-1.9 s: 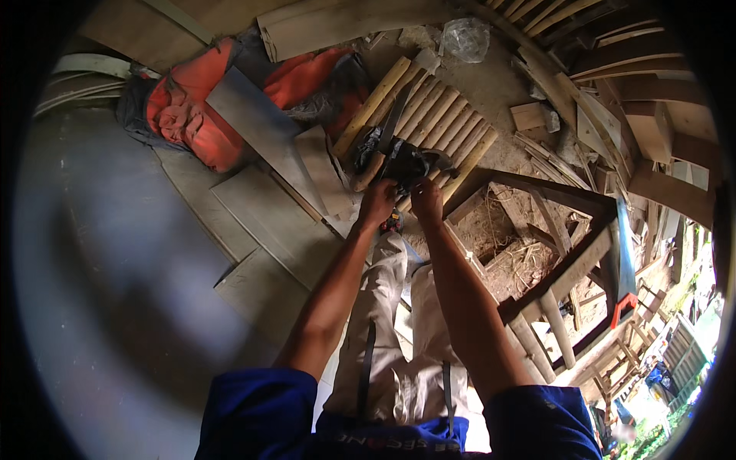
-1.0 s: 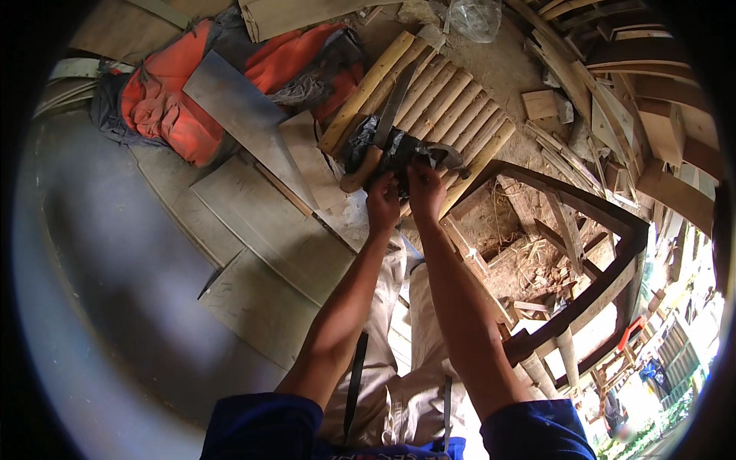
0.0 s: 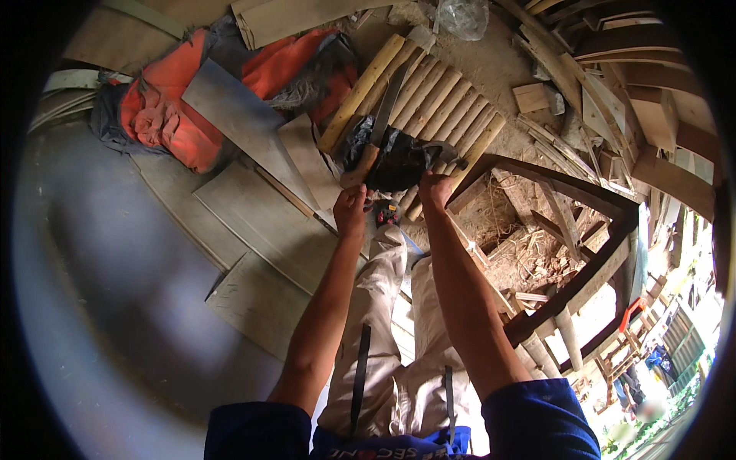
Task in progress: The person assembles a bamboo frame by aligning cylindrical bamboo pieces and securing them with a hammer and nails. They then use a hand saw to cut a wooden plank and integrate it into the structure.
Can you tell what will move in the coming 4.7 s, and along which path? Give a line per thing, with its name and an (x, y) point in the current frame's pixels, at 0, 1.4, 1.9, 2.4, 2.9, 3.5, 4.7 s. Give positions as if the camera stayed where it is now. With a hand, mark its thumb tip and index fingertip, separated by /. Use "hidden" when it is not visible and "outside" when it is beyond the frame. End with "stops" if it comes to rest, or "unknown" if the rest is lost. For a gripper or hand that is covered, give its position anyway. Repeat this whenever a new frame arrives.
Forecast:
claw hammer with wooden handle: (443, 160) (578, 365) (571, 368) (566, 370) stops
bamboo pole: (569, 338) (564, 329) (551, 330) stops
left hand: (365, 186)/(363, 185) (535, 272)/(528, 262) (509, 272)/(502, 261) (510, 290)/(504, 280) (508, 284)/(499, 277) (512, 282)/(503, 277) (540, 271)/(533, 266)
right hand: (427, 170)/(437, 177) (567, 356)/(565, 355) (558, 358)/(560, 355) (553, 362)/(555, 357) (554, 362)/(554, 360) (552, 353)/(555, 351) (553, 354)/(552, 354)

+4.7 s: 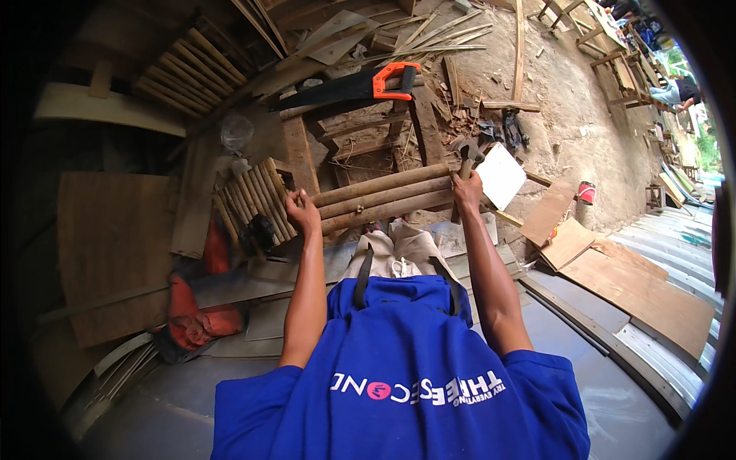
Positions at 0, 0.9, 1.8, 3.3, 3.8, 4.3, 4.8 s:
claw hammer with wooden handle: (467, 163) (460, 160) (460, 160) (460, 159) (461, 163) (474, 173) (498, 231)
bamboo pole: (382, 184) (376, 182) (373, 180) (374, 185) (374, 187) (374, 185) (366, 188)
left hand: (302, 189)/(300, 191) (307, 203)/(306, 205) (301, 204)/(300, 204) (300, 209)/(299, 207) (303, 214)/(302, 214) (304, 212)/(302, 211) (408, 170)/(407, 167)
right hand: (454, 173)/(462, 172) (448, 170)/(457, 168) (449, 168)/(456, 169) (449, 170)/(458, 166) (449, 173)/(459, 172) (463, 180)/(470, 183) (486, 234)/(490, 238)

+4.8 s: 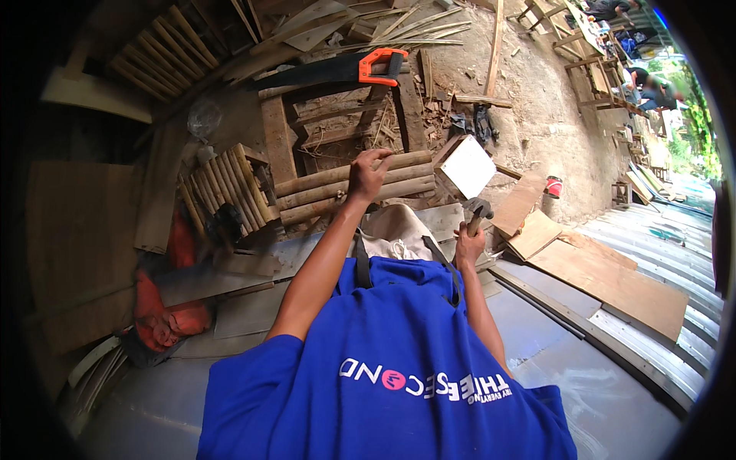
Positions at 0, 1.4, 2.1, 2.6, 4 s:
claw hammer with wooden handle: (475, 220) (477, 174) (457, 154) (443, 155) (437, 158)
left hand: (391, 156)/(390, 152) (412, 150)/(408, 149) (416, 155)/(412, 152) (420, 157)/(412, 154) (410, 158)/(409, 152)
right hand: (463, 222)/(466, 226) (471, 186)/(470, 185) (456, 164)/(450, 175) (441, 165)/(442, 170) (440, 171)/(443, 171)

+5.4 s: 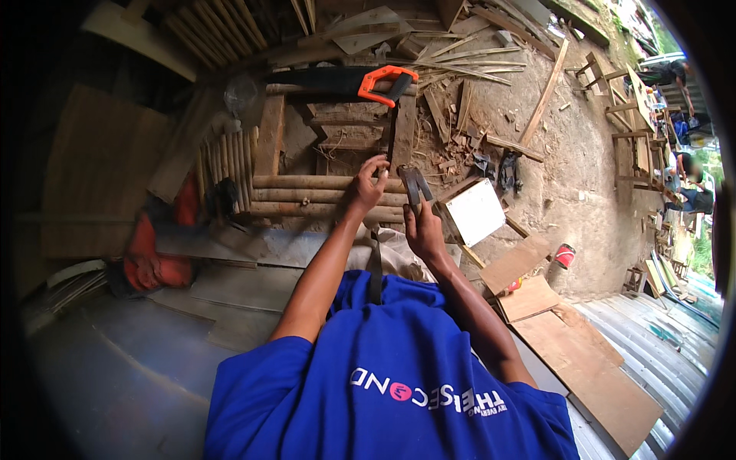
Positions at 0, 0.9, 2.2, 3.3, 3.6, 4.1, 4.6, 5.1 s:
claw hammer with wooden handle: (414, 192) (412, 190) (426, 185) (419, 196) (430, 198) (420, 195) (417, 204) (417, 187)
left hand: (386, 173)/(387, 166) (374, 162)/(380, 159) stops
right hand: (407, 207)/(413, 204) (407, 208)/(414, 205) (418, 198)/(423, 210) (410, 207)/(415, 211) (418, 205)/(419, 220) (418, 207)/(423, 219) (411, 213)/(415, 221) (416, 200)/(422, 212)

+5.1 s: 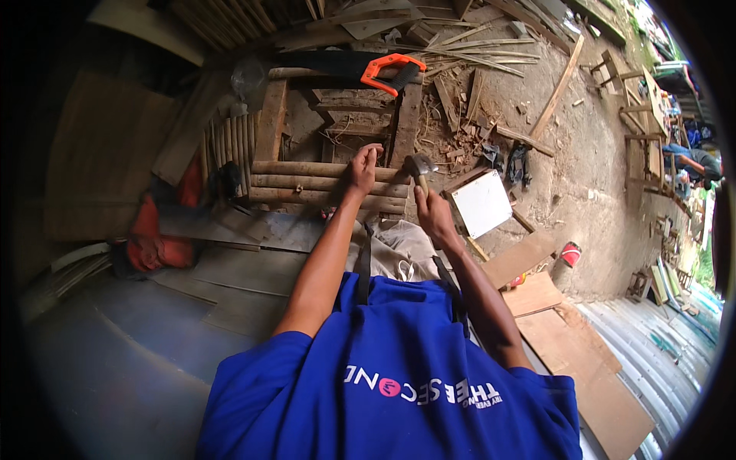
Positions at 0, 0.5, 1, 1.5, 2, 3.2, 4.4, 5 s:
claw hammer with wooden handle: (420, 177) (444, 196) (447, 197) (441, 207) (374, 220) (307, 180) (294, 183) (294, 183)
left hand: (374, 149)/(381, 146) (274, 171)/(253, 166) (268, 162)/(262, 161) (270, 161)/(269, 158) (257, 168)/(267, 171) (237, 214)/(244, 217) (233, 192)/(226, 184) (234, 193)/(231, 186)
right hand: (417, 190)/(424, 203) (452, 191)/(436, 200) (457, 193)/(440, 198) (451, 207)/(430, 209) (376, 228)/(366, 231) (319, 198)/(314, 174) (241, 188)/(238, 185) (240, 187)/(238, 183)

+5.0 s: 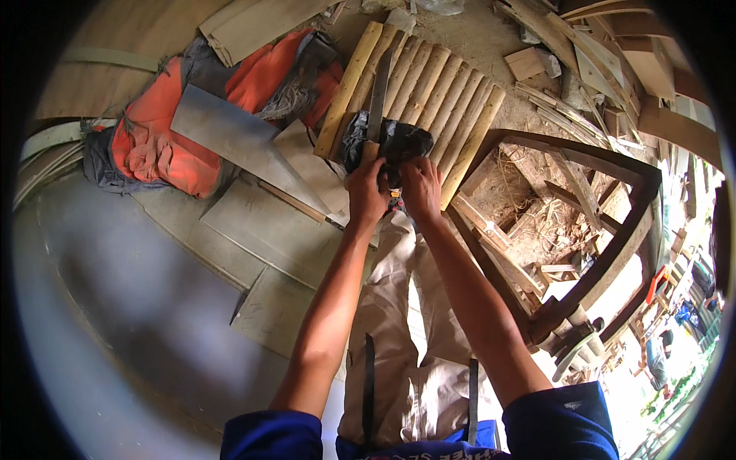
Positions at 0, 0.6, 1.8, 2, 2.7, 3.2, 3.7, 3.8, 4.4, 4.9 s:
claw hammer with wooden handle: (577, 343) (577, 343) (571, 300) (573, 288) (580, 294) (579, 306) (576, 310) (572, 315) (581, 322) (589, 320)
bamboo pole: (589, 332) (589, 332) (588, 326) (587, 326) (582, 315) stops
left hand: (385, 176)/(384, 160) (491, 273)/(489, 254) (547, 280)/(550, 268) (547, 282)/(549, 270) (561, 267)/(561, 259) (555, 274)/(557, 267) (555, 274)/(558, 268) (552, 267)/(556, 262) (549, 264)/(554, 257) (556, 273)/(559, 263)
right hand: (403, 176)/(402, 166) (506, 292)/(528, 276) (557, 320)/(555, 317) (556, 312)/(556, 306) (562, 311)/(578, 302) (564, 325)/(563, 319) (555, 335)/(559, 328) (553, 337)/(559, 331) (565, 347)/(562, 335) (571, 344)/(567, 333)

